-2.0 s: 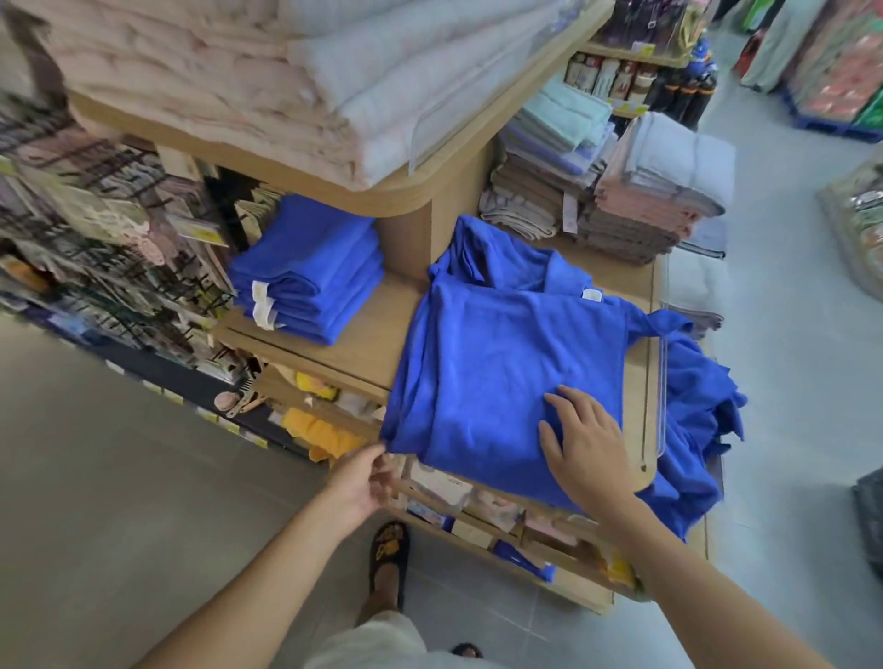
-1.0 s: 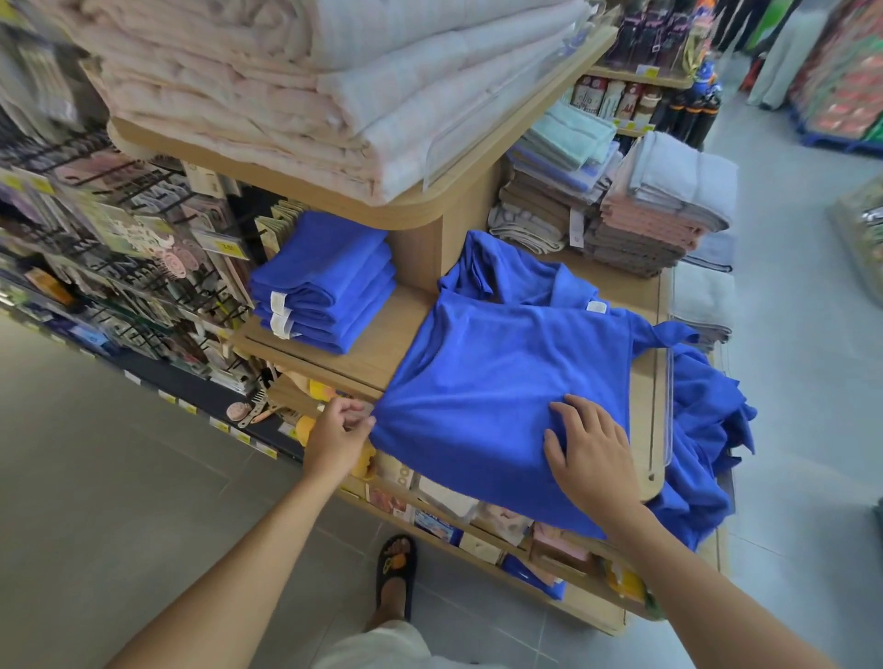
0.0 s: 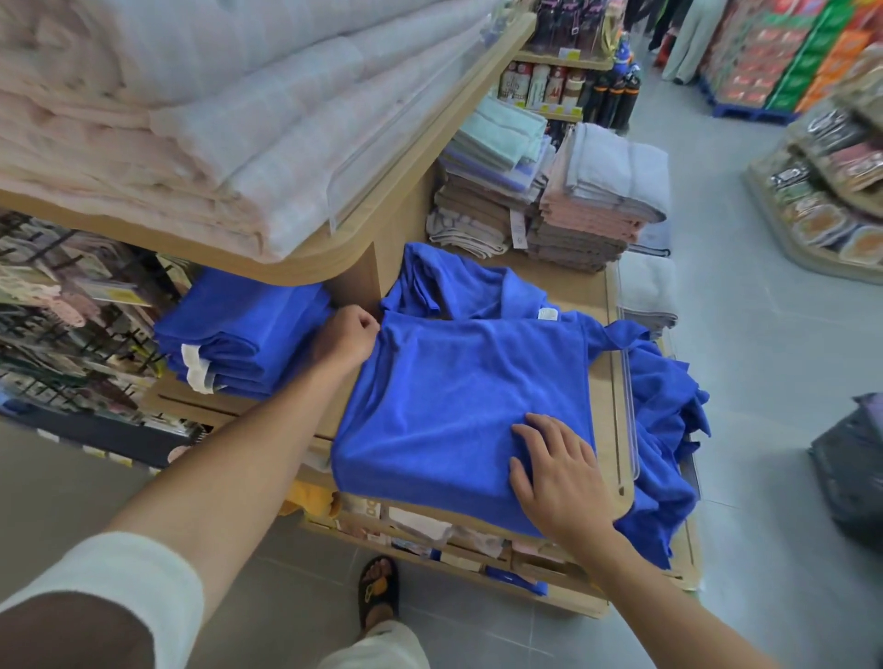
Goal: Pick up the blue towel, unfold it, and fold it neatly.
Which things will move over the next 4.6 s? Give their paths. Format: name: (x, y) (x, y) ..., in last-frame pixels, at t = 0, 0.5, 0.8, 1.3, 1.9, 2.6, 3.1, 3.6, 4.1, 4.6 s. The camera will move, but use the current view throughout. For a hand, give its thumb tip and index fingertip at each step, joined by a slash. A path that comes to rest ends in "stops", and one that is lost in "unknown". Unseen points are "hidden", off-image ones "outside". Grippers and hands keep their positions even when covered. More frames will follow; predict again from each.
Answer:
blue towel: (473, 412) (468, 407) (468, 414) (473, 416) (485, 386) (500, 411) (501, 428) (481, 421) (483, 417) (487, 415)
left hand: (371, 327)/(375, 332) (378, 312)/(372, 316) (394, 318)/(372, 333) (393, 299)/(399, 302) (368, 255)/(373, 249) (370, 327)/(371, 320) (377, 423)/(395, 412) (434, 400)/(427, 361) (444, 395)/(436, 352) (479, 437)/(476, 384)
right hand: (517, 459)/(522, 433) (516, 458)/(521, 432) (526, 426)/(520, 420) (579, 341)/(580, 337) (606, 264)/(605, 251) (649, 368)/(649, 358) (602, 459)/(605, 467) (509, 426)/(528, 388) (560, 426)/(602, 403) (558, 408)/(580, 412)

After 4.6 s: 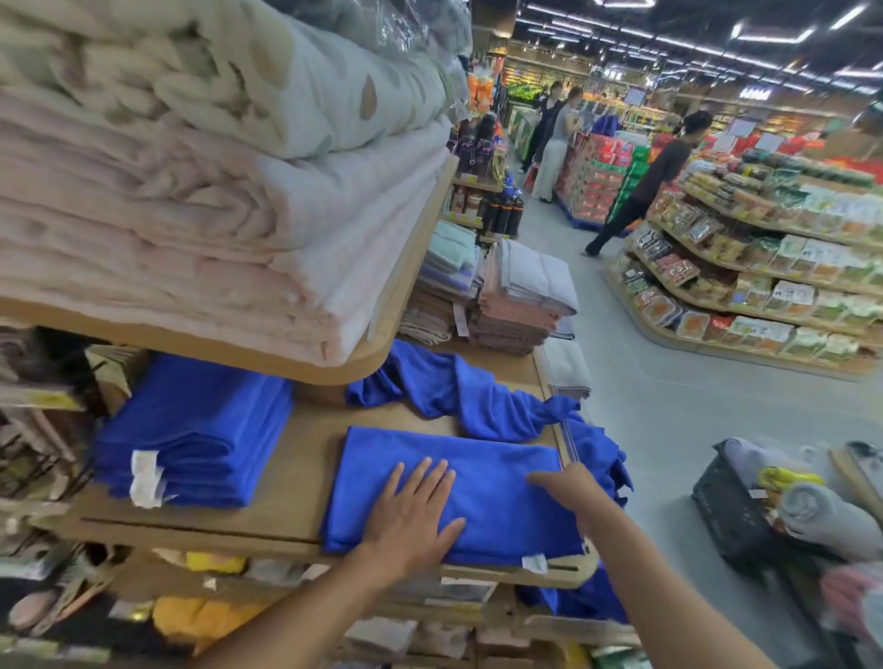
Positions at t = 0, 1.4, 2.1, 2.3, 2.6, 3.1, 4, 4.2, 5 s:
blue towel: (462, 494) (392, 487) (392, 483) (373, 478) (336, 460) (146, 387) (184, 401) stops
blue towel: (462, 393) (462, 393) (462, 393) (462, 393) (462, 393) (462, 393) (465, 395) (466, 416) (440, 500)
left hand: (459, 516)/(447, 464) (344, 472)/(337, 439) (368, 481)/(349, 437) (343, 443)/(320, 429) (303, 439)/(318, 436) (124, 334)/(127, 329) (381, 482)/(397, 472) (402, 462)/(410, 457) (416, 384)/(430, 396)
right hand: (525, 478)/(542, 480) (439, 450)/(465, 435) (397, 467)/(413, 460) (387, 464)/(404, 435) (359, 428)/(369, 398) (230, 351)/(222, 348) (476, 452)/(485, 433) (470, 463)/(476, 472) (475, 428)/(452, 463)

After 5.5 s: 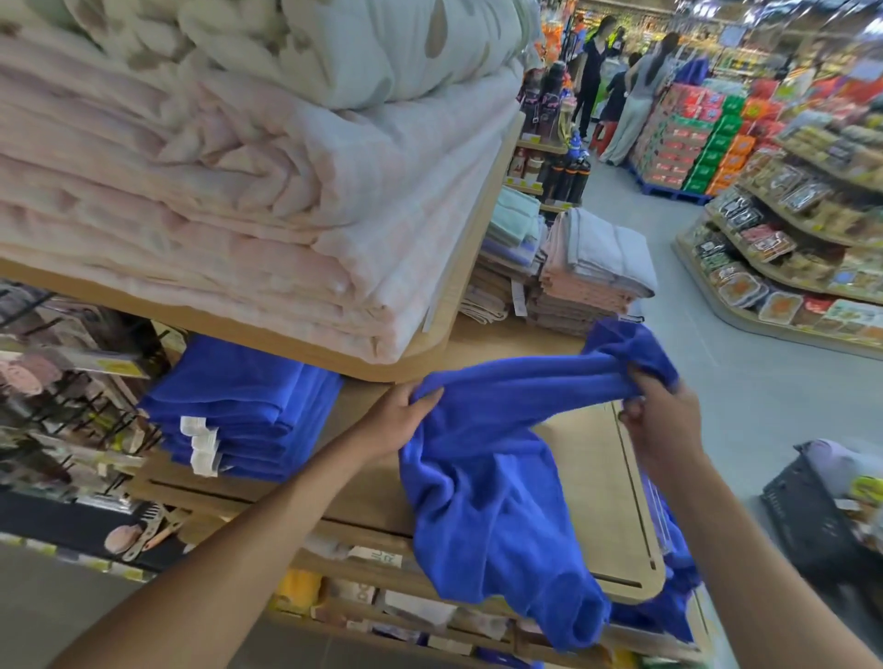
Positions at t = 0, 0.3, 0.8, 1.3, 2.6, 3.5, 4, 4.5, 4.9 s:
blue towel: (504, 476) (506, 444) (508, 450) (514, 465) (528, 435) (536, 454) (548, 440) (550, 435) (540, 475)
left hand: (439, 387)/(446, 398) (446, 348)/(448, 351) (452, 465)/(429, 431) (452, 463)/(464, 484) (443, 511)/(448, 485) (479, 406)/(488, 413) (490, 352)/(486, 339) (531, 319)/(531, 317) (505, 452)/(503, 459)
right hand: (631, 372)/(639, 373) (637, 268)/(633, 269) (523, 504)/(575, 532) (588, 459)/(596, 485) (466, 531)/(473, 514) (554, 475)/(566, 509) (557, 486)/(544, 476) (543, 491)/(536, 480) (532, 502)/(523, 491)

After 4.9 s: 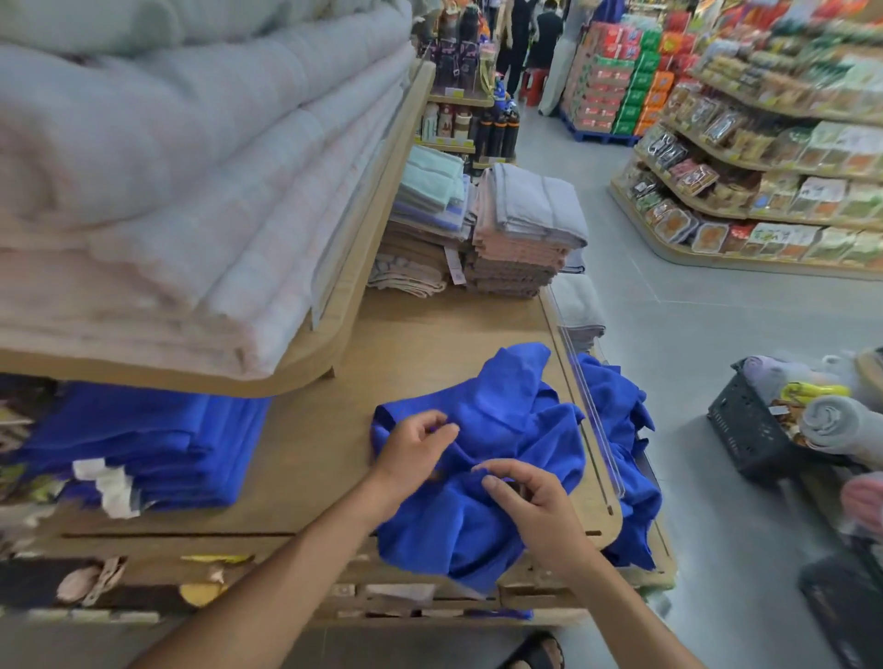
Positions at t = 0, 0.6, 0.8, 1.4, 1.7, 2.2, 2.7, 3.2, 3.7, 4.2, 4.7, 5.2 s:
blue towel: (480, 455) (472, 459) (486, 476) (536, 347) (573, 295) (628, 265) (650, 401) (493, 557) (474, 397) (486, 458) (480, 455) (448, 437)
left hand: (454, 429)/(452, 438) (462, 464)/(471, 465) (465, 433)/(477, 431) (595, 48)/(588, 87) outside outside unknown
right hand: (484, 477)/(473, 468) (458, 460)/(467, 453) (477, 433)/(494, 448) (646, 272)/(682, 280) (734, 252)/(750, 272) (802, 165)/(816, 146) outside (618, 399)/(617, 404) (593, 267)/(597, 268) (607, 401)/(610, 392) (544, 473)/(531, 456) (483, 460)/(485, 423)

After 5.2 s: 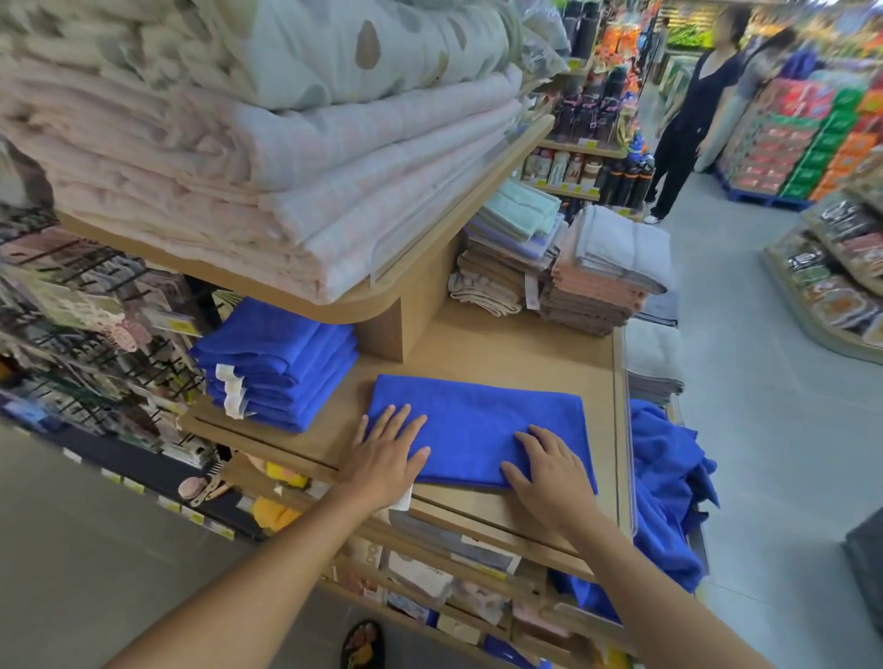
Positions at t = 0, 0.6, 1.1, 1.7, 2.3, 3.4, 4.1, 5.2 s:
blue towel: (480, 432) (481, 435) (482, 438) (448, 425) (422, 432) (428, 418) (310, 352) (281, 344)
left hand: (424, 444)/(419, 410) (483, 449)/(460, 402) (483, 448)/(461, 403) (455, 424)/(453, 397) (356, 404)/(363, 392) (394, 390)/(385, 375) (247, 310)/(253, 300) (312, 391)/(333, 380)
right hand: (505, 459)/(518, 431) (562, 445)/(577, 446) (560, 433)/(573, 433) (482, 367)/(490, 359) (390, 377)/(389, 382) (443, 412)/(455, 414) (323, 346)/(344, 321) (395, 380)/(394, 379)

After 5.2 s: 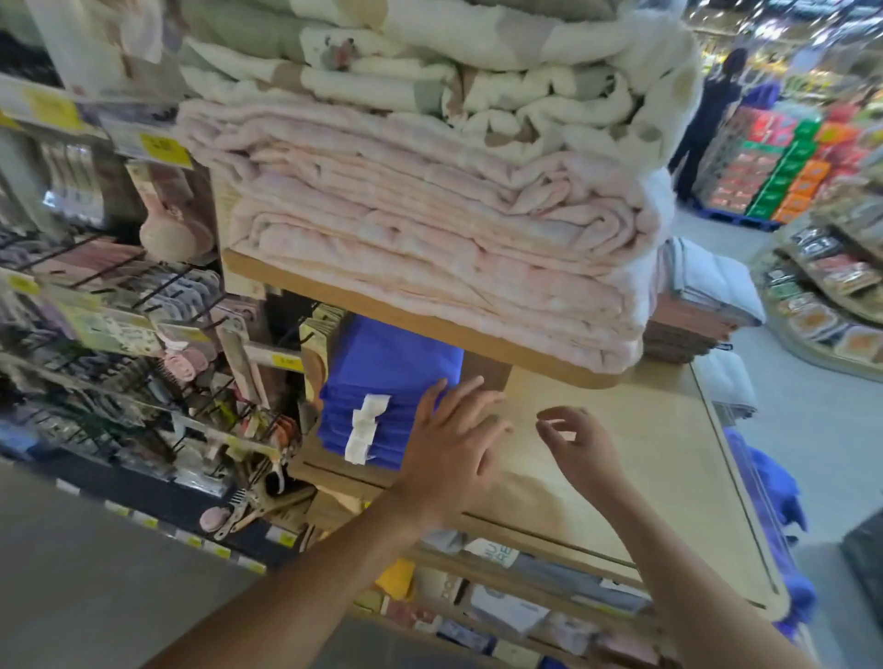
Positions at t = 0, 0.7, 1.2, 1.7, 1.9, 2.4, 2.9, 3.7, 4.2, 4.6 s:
blue towel: (770, 497) (770, 497) (798, 526) (878, 522) outside (781, 461) (678, 428) (705, 441) (688, 454) (713, 437)
left hand: (482, 442)/(505, 430) (710, 513)/(695, 483) (716, 506)/(703, 477) (840, 485)/(799, 439) (832, 430)/(847, 430) (688, 319)/(706, 326) (569, 404)/(546, 382) (625, 430)/(632, 433) (613, 352)/(615, 362) (637, 343)/(650, 339)
right hand: (539, 423)/(536, 420) (805, 521)/(793, 503) (778, 479)/(795, 492) (848, 407)/(842, 416) (881, 390)/(874, 384) (798, 434)/(802, 442) (695, 405)/(691, 368) (720, 483)/(726, 486) (690, 516)/(683, 516) (724, 479)/(723, 479)

